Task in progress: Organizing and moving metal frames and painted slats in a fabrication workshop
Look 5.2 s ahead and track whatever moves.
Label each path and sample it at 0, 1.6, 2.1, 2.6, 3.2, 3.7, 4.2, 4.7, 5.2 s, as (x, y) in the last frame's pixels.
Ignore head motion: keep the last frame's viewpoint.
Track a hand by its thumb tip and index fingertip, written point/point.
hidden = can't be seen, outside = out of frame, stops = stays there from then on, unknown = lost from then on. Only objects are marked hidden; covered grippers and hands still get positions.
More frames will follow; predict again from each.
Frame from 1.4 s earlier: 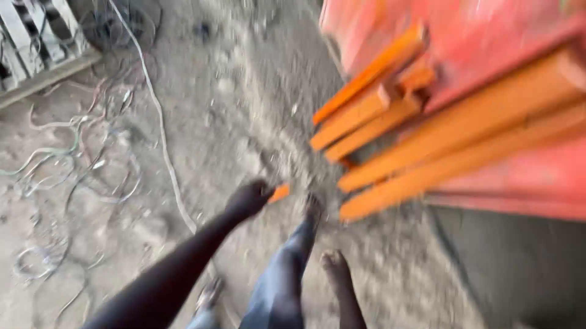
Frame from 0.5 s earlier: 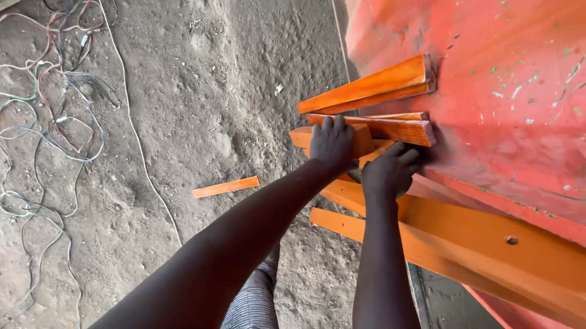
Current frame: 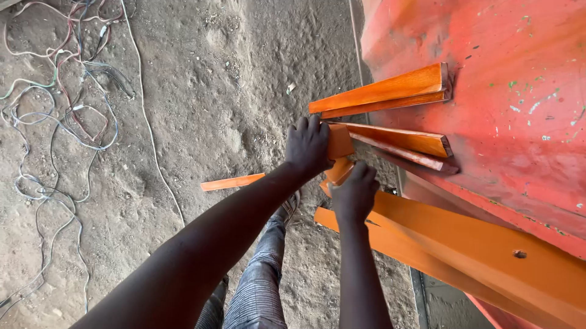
orange wooden post: (337, 142) outside outside outside outside outside outside outside outside
orange wooden post: (337, 174) outside outside outside outside outside outside outside outside
left hand: (329, 164)/(321, 128) outside outside outside outside outside outside outside outside
right hand: (334, 186)/(358, 169) outside outside outside outside unknown

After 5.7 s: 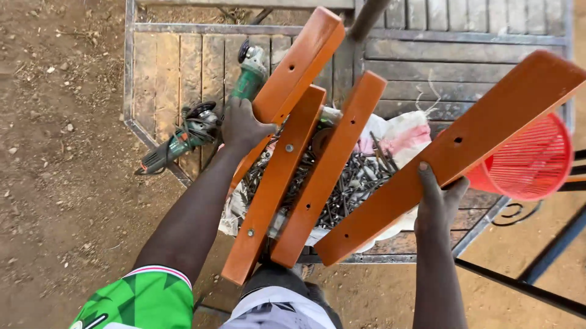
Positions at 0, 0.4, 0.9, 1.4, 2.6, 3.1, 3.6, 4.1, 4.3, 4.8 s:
orange wooden post: (282, 91) (272, 100) (269, 106) (250, 134) stops
orange wooden post: (449, 155) (387, 174) (368, 189) (369, 196) (389, 219) (389, 219) (389, 219) (389, 219) (389, 219) (377, 210)
left hand: (279, 129)/(251, 112) (272, 124)/(246, 111) (274, 126)/(246, 115) (312, 181)/(300, 166) (384, 288)/(372, 282) (380, 277)/(369, 272) (366, 274)/(357, 279) (365, 272)/(357, 278) (364, 276)/(355, 279) (347, 283)/(345, 288)
right hand: (419, 162)/(444, 171) (376, 160)/(397, 172) (367, 161)/(392, 168) (362, 188)/(391, 187) (414, 317)/(412, 312) (426, 314)/(422, 309) (435, 309)/(428, 305) (427, 317)/(422, 313) (423, 315)/(418, 310) (429, 315)/(423, 309)

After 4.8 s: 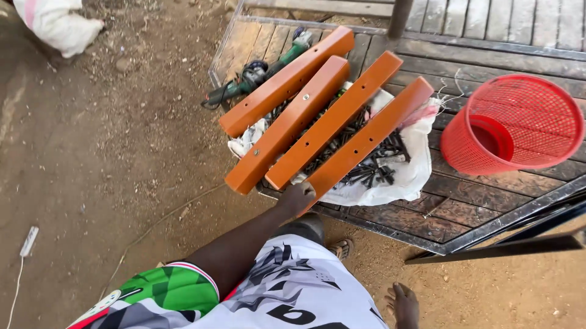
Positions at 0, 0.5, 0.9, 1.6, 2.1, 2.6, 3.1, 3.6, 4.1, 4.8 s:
orange wooden post: (359, 146) (359, 143) (359, 143) (359, 143) (359, 143) (355, 145) (361, 150) (371, 146) (371, 144) (371, 135)
orange wooden post: (287, 123) (287, 123) (287, 123) (287, 123) (287, 123) (291, 118) (289, 114) (284, 103) stops
silver bolt: (255, 154) (255, 154) (255, 154) (255, 154) (255, 154) (255, 152) (255, 150) (267, 140) (317, 179) (324, 187)
left hand: (312, 193)/(310, 199) (280, 160)/(275, 159) (264, 155)/(266, 161) (278, 198)/(278, 205) (253, 160)/(248, 156) (251, 146)/(246, 146) (250, 140)/(248, 142) (252, 128)/(250, 126) (309, 162)/(304, 159) (323, 170)/(325, 167)
right hand: (396, 283)/(394, 282) (371, 242)/(373, 243) (339, 219)/(348, 223) (383, 267)/(385, 266) (376, 265)/(377, 263) (319, 170)/(344, 177) (327, 168)/(348, 176) (340, 179)/(347, 180) (338, 174)/(351, 180) (337, 169)/(350, 178)

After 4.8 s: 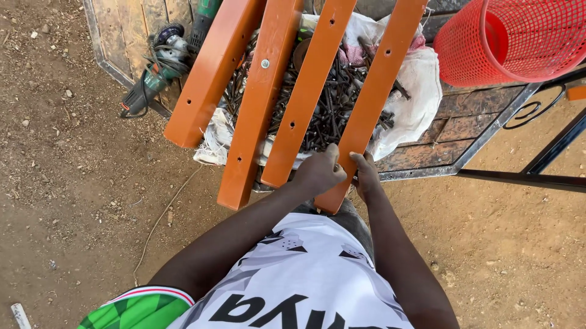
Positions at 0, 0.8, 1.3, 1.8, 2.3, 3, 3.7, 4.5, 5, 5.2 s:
orange wooden post: (374, 96) (361, 102) (364, 111) (365, 92) (419, 72) stops
orange wooden post: (261, 101) (261, 101) (261, 101) (258, 98) (267, 77) (258, 94) (251, 104) stops
silver bolt: (265, 64) (265, 64) (265, 61) (265, 57) (264, 59) (273, 52) (273, 54) (342, 60) (349, 62) (348, 64)
left hand: (339, 166)/(337, 157) (297, 94)/(285, 93) (269, 71)/(258, 61) (264, 49)/(259, 56) (257, 46)/(247, 53) (261, 63)/(265, 71) (278, 52)/(269, 53) (336, 55)/(336, 52) stops
right hand: (348, 151)/(357, 147) (345, 147)/(356, 152) (352, 156)/(361, 158) (344, 118)/(349, 111) (338, 110)/(335, 108) (332, 84)/(328, 80) (356, 70)/(344, 82) (355, 68)/(344, 65) (361, 70)/(350, 63) (362, 69)/(350, 64)

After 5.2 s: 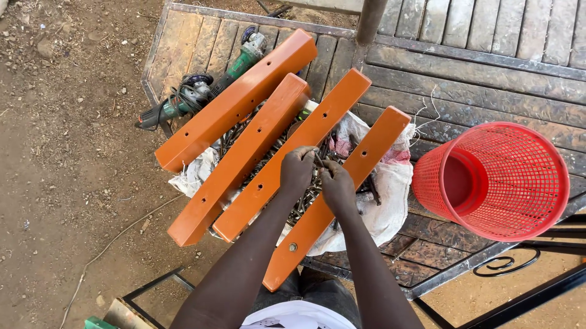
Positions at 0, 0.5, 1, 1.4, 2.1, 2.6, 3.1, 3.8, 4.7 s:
orange wooden post: (325, 210) (325, 210) (320, 198) (308, 198) (315, 199) (304, 302) outside hidden hidden
silver bolt: (319, 160) (326, 166) (362, 159) (363, 153) (361, 156) (357, 197) outside outside outside
left hand: (309, 151)/(316, 149) (326, 162)/(326, 163) (326, 212)/(307, 197) (324, 227)/(305, 203) (334, 224)/(311, 202) (317, 270)/(289, 237) outside outside outside
right hand: (324, 169)/(318, 161) (324, 175)/(325, 166) (361, 167)/(361, 163) (368, 156)/(368, 153) (356, 192)/(369, 183) (371, 218)/(382, 210) outside/(369, 324) outside outside

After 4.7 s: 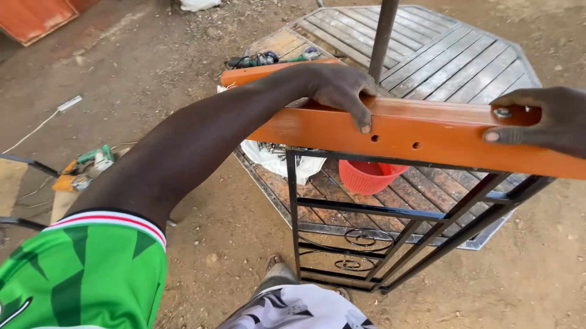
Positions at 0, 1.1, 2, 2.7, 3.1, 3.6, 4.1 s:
orange wooden post: (403, 133) (422, 135) (411, 141) (404, 138) (407, 142) (411, 138) (406, 136)
silver bolt: (502, 112) (514, 109) (517, 121) (503, 127) (506, 128) (519, 126) (524, 125)
left hand: (366, 130)/(359, 116) (383, 136)/(390, 104) (389, 145)/(379, 124) (400, 132)/(386, 121) (408, 118)/(389, 121) (414, 117)/(386, 122) (419, 143)/(396, 122)
right hand: (484, 136)/(493, 109) (500, 128)/(505, 102) (501, 144)/(506, 117) outside/(566, 155) outside/(585, 179) (511, 139)/(515, 117) (541, 103)/(518, 107)

